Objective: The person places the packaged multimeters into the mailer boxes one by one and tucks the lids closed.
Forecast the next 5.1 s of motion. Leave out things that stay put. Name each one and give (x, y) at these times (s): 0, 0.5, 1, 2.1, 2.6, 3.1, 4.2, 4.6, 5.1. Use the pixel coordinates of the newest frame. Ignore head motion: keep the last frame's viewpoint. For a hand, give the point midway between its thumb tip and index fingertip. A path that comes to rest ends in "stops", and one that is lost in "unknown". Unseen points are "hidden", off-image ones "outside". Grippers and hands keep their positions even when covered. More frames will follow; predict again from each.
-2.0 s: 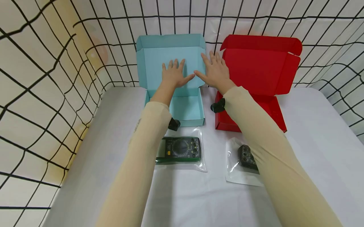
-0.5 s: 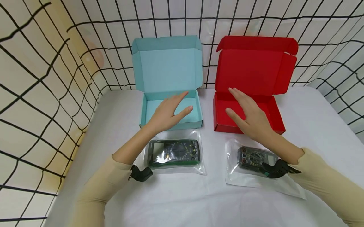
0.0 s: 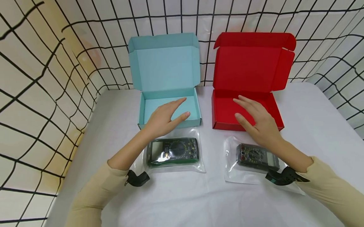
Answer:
black multimeter in plastic bag: (258, 160) (258, 160) (258, 160) (258, 160) (258, 160) (260, 158) (260, 156) (261, 156) (258, 150)
right hand: (236, 109) (246, 108) (259, 104) (280, 105) (280, 108) (278, 110) stops

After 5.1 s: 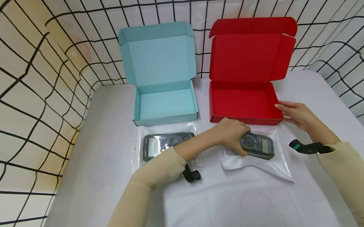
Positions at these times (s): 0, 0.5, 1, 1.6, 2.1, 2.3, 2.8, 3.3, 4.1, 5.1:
black multimeter in plastic bag: (254, 147) (253, 136) (251, 125) (248, 112) (243, 104) (243, 101) (244, 95) (239, 96) (242, 99) (242, 101)
left hand: (250, 144) (249, 134) unknown

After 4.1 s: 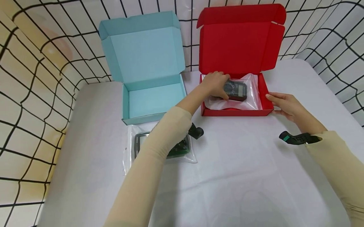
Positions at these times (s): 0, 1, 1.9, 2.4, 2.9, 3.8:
left hand: (232, 89) (229, 92) (227, 89) (210, 76) (204, 65) (204, 58)
right hand: (268, 94) (268, 93) (269, 93) (268, 93) (271, 83) (285, 49)

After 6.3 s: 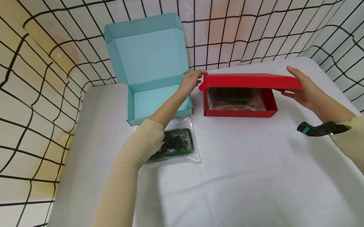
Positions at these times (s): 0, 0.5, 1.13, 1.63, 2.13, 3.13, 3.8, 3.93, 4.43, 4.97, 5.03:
red mailer box: (242, 93) (239, 96) (240, 98) stops
left hand: (207, 72) (210, 84) (208, 93) (211, 99) (211, 112) (211, 113) (213, 116) (214, 117) (210, 114) (210, 99) (210, 97)
right hand: (284, 71) (280, 92) (275, 98) (275, 103) (278, 113) unknown

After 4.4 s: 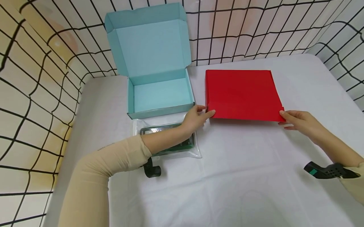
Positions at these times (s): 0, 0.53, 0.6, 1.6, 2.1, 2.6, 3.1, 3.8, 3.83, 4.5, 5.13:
left hand: (213, 110) (213, 95) stops
right hand: (281, 114) (281, 102) (279, 102) (277, 107) (277, 108) (277, 109) (276, 109) (275, 108) (275, 108) (276, 98) (273, 87)

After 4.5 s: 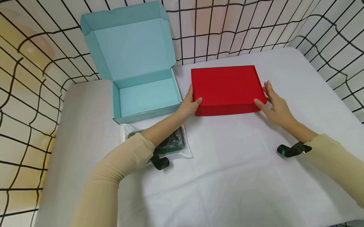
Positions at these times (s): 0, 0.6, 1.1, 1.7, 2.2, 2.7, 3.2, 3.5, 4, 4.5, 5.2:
left hand: (200, 91) (201, 91) (205, 96) (202, 102) (202, 103) (201, 102) (201, 102) stops
right hand: (260, 92) (258, 82) stops

